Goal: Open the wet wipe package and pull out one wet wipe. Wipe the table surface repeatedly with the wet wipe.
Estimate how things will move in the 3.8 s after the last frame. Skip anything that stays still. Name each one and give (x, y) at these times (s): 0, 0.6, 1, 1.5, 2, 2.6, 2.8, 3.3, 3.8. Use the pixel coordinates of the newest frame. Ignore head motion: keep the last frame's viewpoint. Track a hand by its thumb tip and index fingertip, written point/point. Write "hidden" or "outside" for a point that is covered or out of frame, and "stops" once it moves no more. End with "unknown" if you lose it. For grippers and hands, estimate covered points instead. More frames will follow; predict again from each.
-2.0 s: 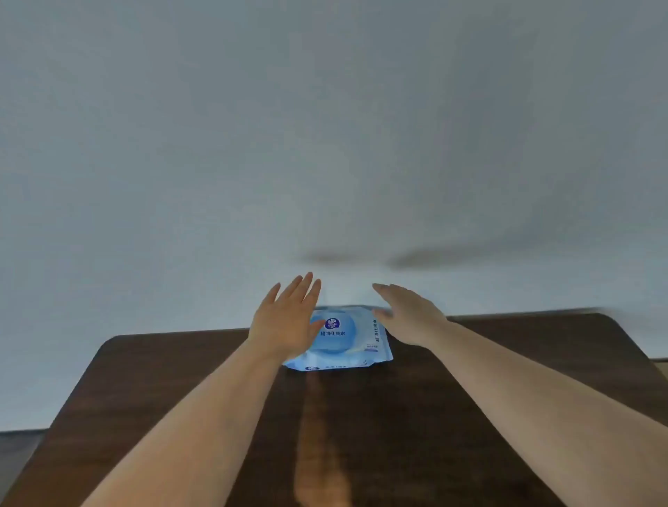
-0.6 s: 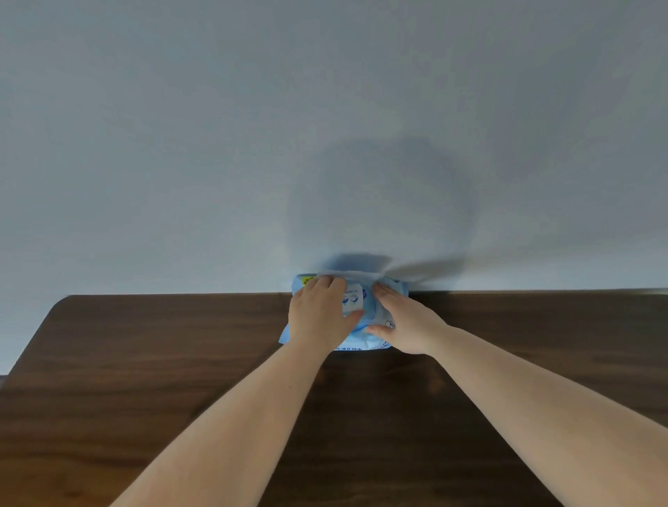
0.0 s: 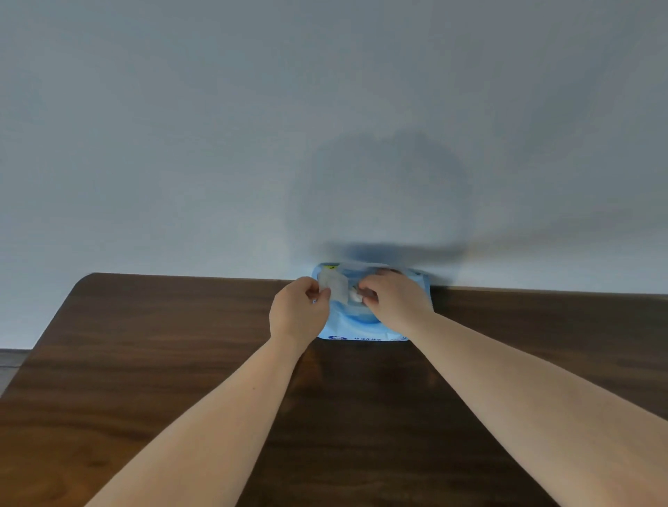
white wet wipe: (356, 295) (371, 291) (383, 303) (367, 314) (313, 401) (190, 371) (133, 364) (129, 363) (318, 379)
left hand: (324, 287)/(320, 297) (319, 287)/(316, 299) (390, 306)/(370, 282) (342, 292)/(346, 289) (249, 406)/(240, 346) (105, 506)/(58, 441) (109, 499)/(60, 440) (111, 499)/(61, 440) (214, 462)/(183, 397)
right hand: (362, 290)/(363, 290) (391, 268)/(387, 273) (401, 265)/(399, 269) (390, 297)/(383, 307) (310, 389)/(316, 379) (149, 402)/(151, 364) (90, 395)/(92, 358) (86, 397)/(85, 362) (282, 390)/(285, 352)

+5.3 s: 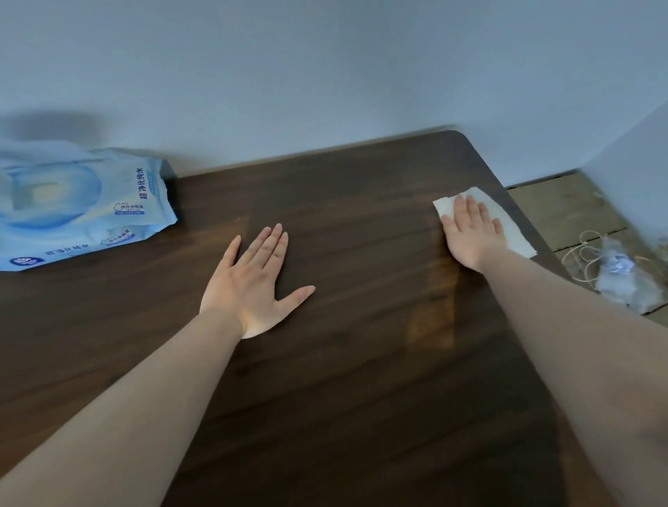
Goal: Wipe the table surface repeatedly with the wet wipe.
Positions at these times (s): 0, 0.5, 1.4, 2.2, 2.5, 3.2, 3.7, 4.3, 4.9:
white wet wipe: (482, 225) (216, 272) outside (96, 303) (257, 267) (469, 218) (499, 250) (312, 323) outside
left hand: (313, 280)/(286, 225) outside outside outside (38, 386)/(8, 338) (278, 310)/(259, 256) (278, 312)/(259, 257) (26, 475)/(2, 397) outside
right hand: (447, 215)/(460, 196) (174, 296)/(170, 259) outside (39, 332)/(45, 288) (212, 276)/(219, 240) (435, 211)/(445, 190) (461, 241)/(474, 219) (271, 336)/(274, 292) outside

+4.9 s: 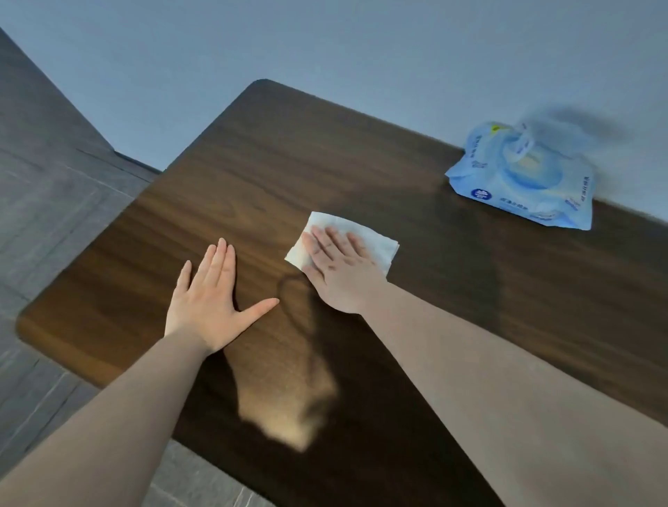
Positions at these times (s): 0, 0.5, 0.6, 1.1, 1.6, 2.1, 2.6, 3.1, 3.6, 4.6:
white wet wipe: (342, 249) (244, 196) (236, 193) (299, 230) (539, 320) outside outside outside (544, 328) (245, 207)
left hand: (274, 294)/(228, 242) (269, 291)/(227, 236) (268, 291)/(227, 236) (272, 295)/(230, 243) (457, 329)/(434, 273) outside outside outside (400, 326)/(355, 263) (258, 302)/(210, 251)
right hand: (307, 261)/(307, 229) (210, 210)/(207, 184) (202, 206)/(199, 180) (264, 245)/(262, 215) (496, 316)/(502, 281) outside outside outside (505, 327)/(505, 291) (209, 222)/(207, 194)

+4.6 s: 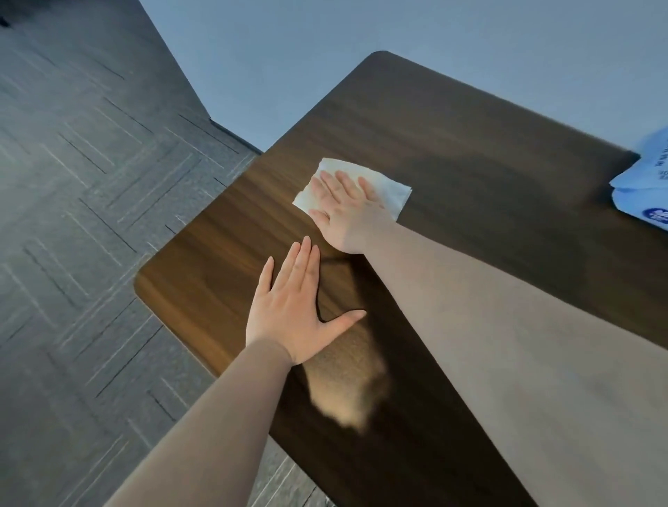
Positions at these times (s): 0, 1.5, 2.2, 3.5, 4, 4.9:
white wet wipe: (352, 193) outside outside (357, 275) (319, 251) outside
left hand: (363, 304)/(316, 239) outside outside (312, 365)/(281, 279) (309, 363)/(276, 277) outside/(654, 481)
right hand: (315, 205)/(314, 175) outside outside (312, 280)/(326, 243) (277, 255)/(285, 222) outside

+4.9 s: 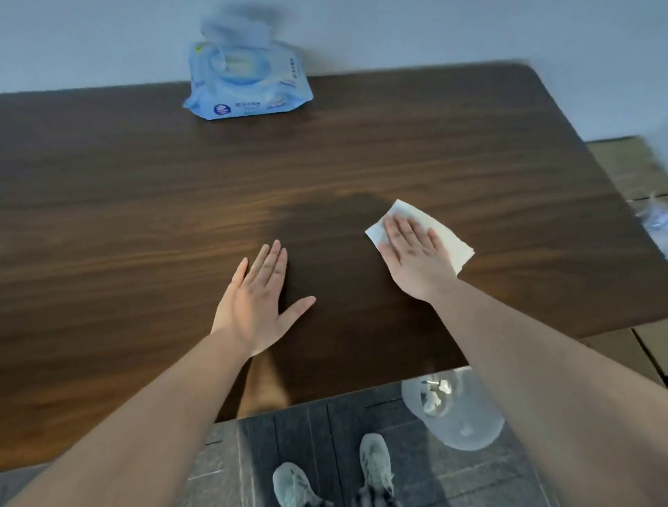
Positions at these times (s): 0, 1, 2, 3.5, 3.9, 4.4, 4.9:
white wet wipe: (419, 240) (533, 251) (60, 289) (288, 286) (495, 261) (596, 267) (440, 273)
left hand: (310, 292)/(279, 240) (367, 283)/(330, 234) outside (164, 352)/(131, 295) (333, 296)/(300, 242) (339, 289)/(304, 241) (271, 297)/(241, 256)
right hand: (386, 241)/(389, 214) (498, 241)/(509, 220) (10, 320)/(14, 282) (252, 305)/(249, 267) (458, 255)/(465, 231) (559, 251)/(572, 232) (406, 274)/(410, 241)

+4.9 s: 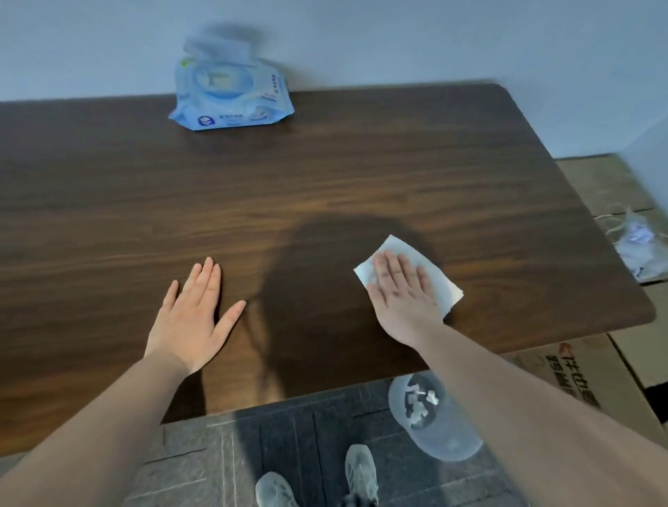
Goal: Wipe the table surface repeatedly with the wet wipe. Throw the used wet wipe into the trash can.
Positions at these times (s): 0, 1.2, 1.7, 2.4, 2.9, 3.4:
white wet wipe: (407, 279) (53, 375) (292, 318) (558, 320) (625, 309) (603, 390)
left hand: (241, 299)/(215, 260) outside (160, 329)/(142, 289) (450, 310)/(432, 257) (575, 305)/(560, 259) (602, 313)/(589, 268)
right hand: (374, 280)/(380, 249) outside (254, 340)/(258, 294) (520, 312)/(534, 285) (591, 307)/(609, 284) (626, 375)/(618, 367)

